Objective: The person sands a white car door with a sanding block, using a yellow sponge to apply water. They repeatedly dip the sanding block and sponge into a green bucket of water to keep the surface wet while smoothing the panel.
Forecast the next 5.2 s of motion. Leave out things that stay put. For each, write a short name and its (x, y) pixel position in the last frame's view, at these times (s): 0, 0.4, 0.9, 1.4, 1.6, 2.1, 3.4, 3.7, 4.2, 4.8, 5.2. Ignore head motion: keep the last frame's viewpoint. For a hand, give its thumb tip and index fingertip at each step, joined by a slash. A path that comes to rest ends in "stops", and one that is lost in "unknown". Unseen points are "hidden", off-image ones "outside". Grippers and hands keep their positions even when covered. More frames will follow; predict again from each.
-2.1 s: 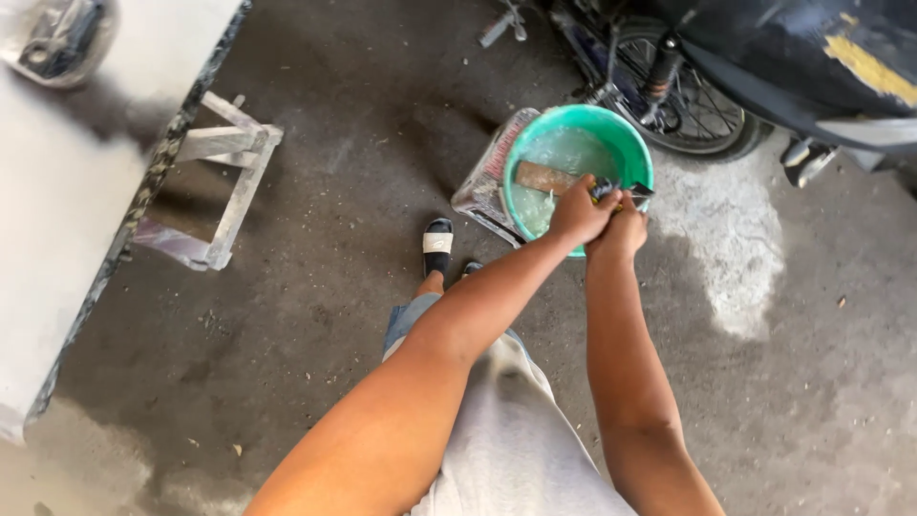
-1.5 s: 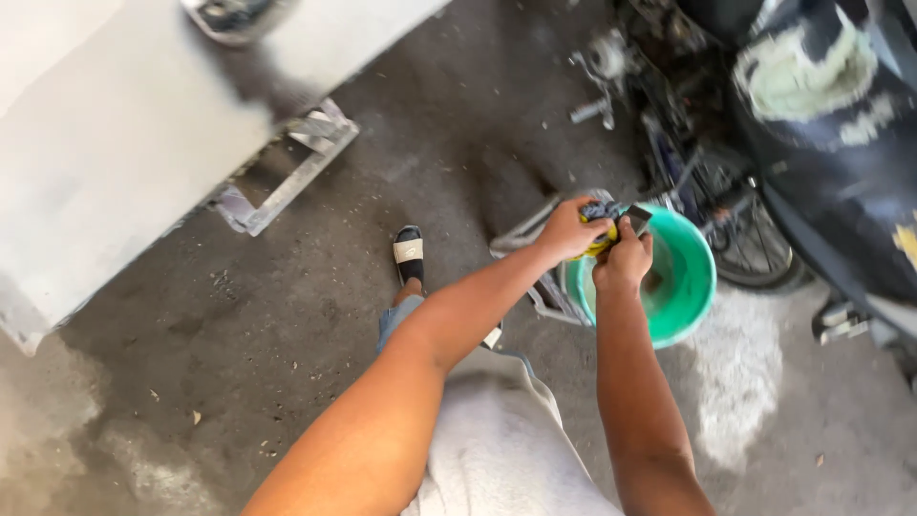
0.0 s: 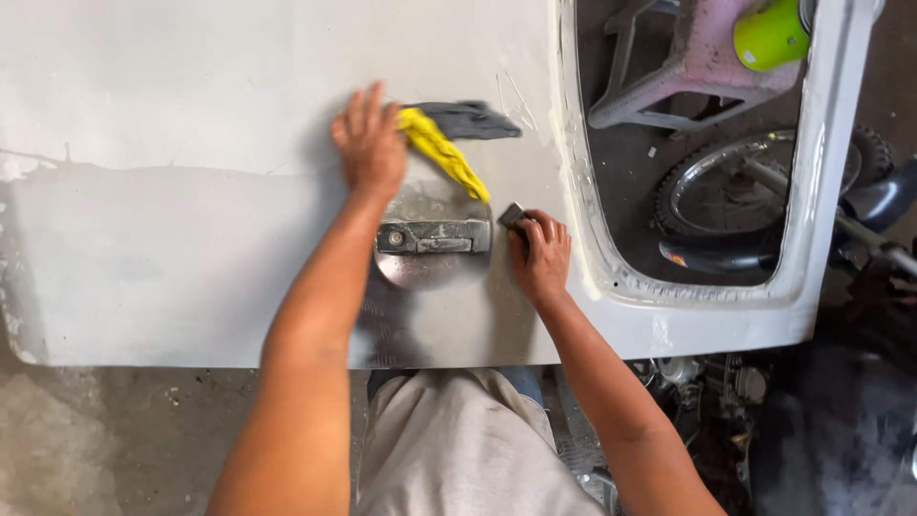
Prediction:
yellow and gray sponge cloth: (441, 136) (380, 108) (425, 139) (331, 152) (326, 148) (324, 151) (316, 143) (387, 57) (397, 25) (437, 95) (298, 156)
small dark sanding block: (514, 219) (500, 187) (505, 164) (367, 145) (513, 142) (469, 141) (429, 91) (472, 161) (476, 159) (473, 161) (424, 98)
left hand: (400, 136)/(394, 105) (380, 112)/(341, 82) (412, 135)/(415, 128) (322, 157)/(309, 137) (320, 154)/(306, 138) (330, 160)/(306, 140) (332, 151)/(305, 132) (395, 56)/(391, 43) (387, 25)/(385, 10) (435, 98)/(430, 85) (306, 163)/(287, 154)
right hand: (512, 235)/(520, 223) (499, 205)/(505, 188) (501, 182)/(506, 163) (374, 171)/(369, 156) (507, 151)/(514, 143) (471, 149)/(475, 138) (448, 125)/(439, 102) (475, 184)/(473, 170) (475, 181)/(477, 166) (469, 184)/(472, 168) (423, 130)/(421, 110)

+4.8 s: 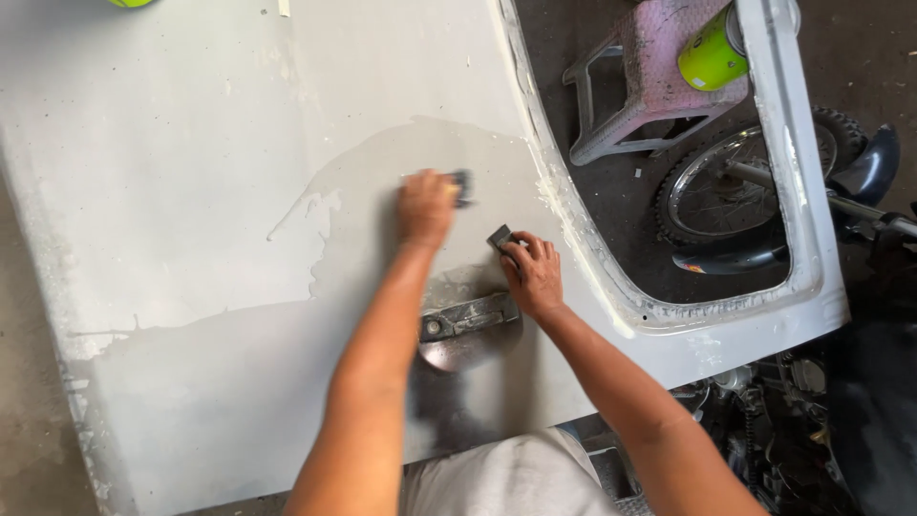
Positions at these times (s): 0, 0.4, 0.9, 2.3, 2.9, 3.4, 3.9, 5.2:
yellow and gray sponge cloth: (454, 188) (343, 273) (346, 274) (343, 272) (342, 268) (337, 268) (340, 266) (342, 256)
small dark sanding block: (503, 241) (445, 194) (418, 260) (514, 206) (430, 191) (418, 155) (448, 132) (407, 245)
left hand: (453, 191)/(446, 181) (351, 276)/(333, 273) (358, 277)/(336, 270) (355, 275)/(332, 268) (354, 273)/(332, 266) (349, 271)/(325, 263) (352, 270)/(329, 261) (354, 259)/(328, 250)
right hand: (504, 262)/(504, 247) (450, 221)/(444, 205) (429, 285)/(423, 277) (512, 222)/(515, 217) (436, 219)/(425, 205) (427, 170)/(417, 169) (452, 154)/(447, 142) (431, 257)/(406, 252)

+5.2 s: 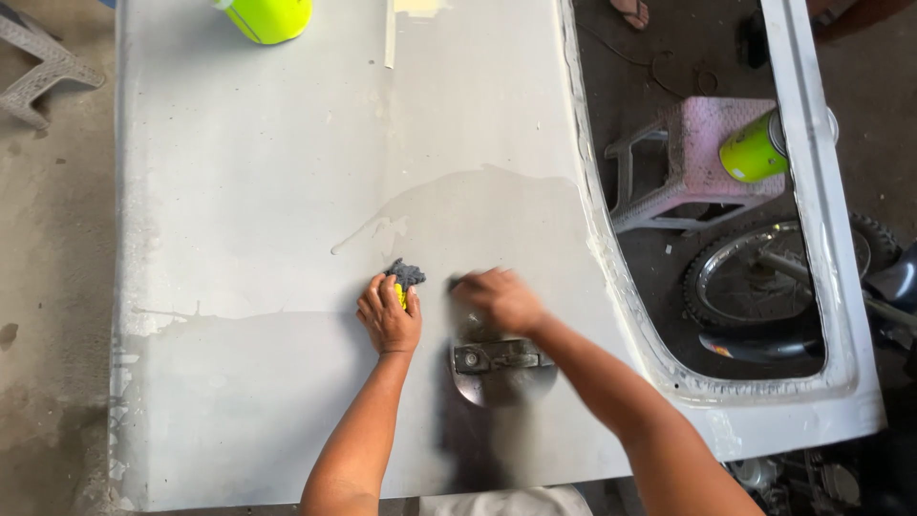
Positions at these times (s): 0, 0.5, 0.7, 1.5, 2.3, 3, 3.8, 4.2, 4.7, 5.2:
small dark sanding block: (460, 285) (446, 282) (571, 217) (410, 224) (563, 239) (465, 290) (605, 282) (572, 227) (581, 277) (578, 299)
right hand: (480, 301)/(458, 291) (472, 304)/(444, 284) (568, 229)/(571, 211) (420, 245)/(407, 226) (562, 254)/(563, 238) (472, 318)/(462, 296) (598, 297)/(603, 281) (577, 243)/(573, 224) (583, 298)/(581, 277) (577, 322)/(577, 301)

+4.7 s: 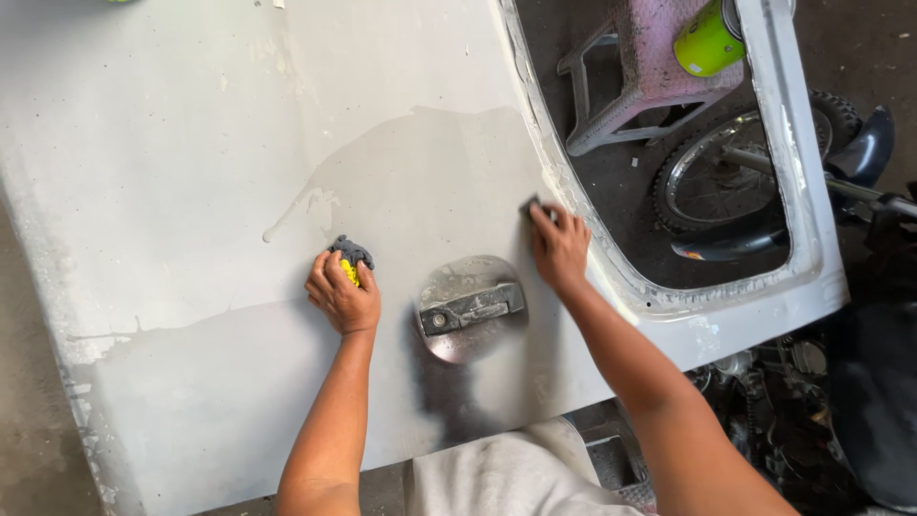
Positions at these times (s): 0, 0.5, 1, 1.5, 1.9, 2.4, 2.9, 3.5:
yellow and gray sponge cloth: (350, 261) (349, 258) (348, 261) (349, 294) (356, 296) (352, 304) (354, 306) (305, 316)
small dark sanding block: (533, 209) (532, 233) (389, 220) (400, 161) (520, 207) (511, 236) (451, 249) (330, 296)
left hand: (361, 265)/(339, 253) (360, 262)/(338, 250) (359, 265)/(337, 252) (358, 302)/(339, 293) (369, 301)/(346, 295) (359, 310)/(340, 286) (366, 315)/(348, 295) (312, 326)/(296, 309)
right hand: (538, 232)/(532, 210) (535, 257)/(532, 235) (412, 242)/(389, 225) (410, 178)/(402, 166) (503, 225)/(498, 207) (508, 253)/(506, 238) (474, 272)/(451, 253) (355, 316)/(328, 298)

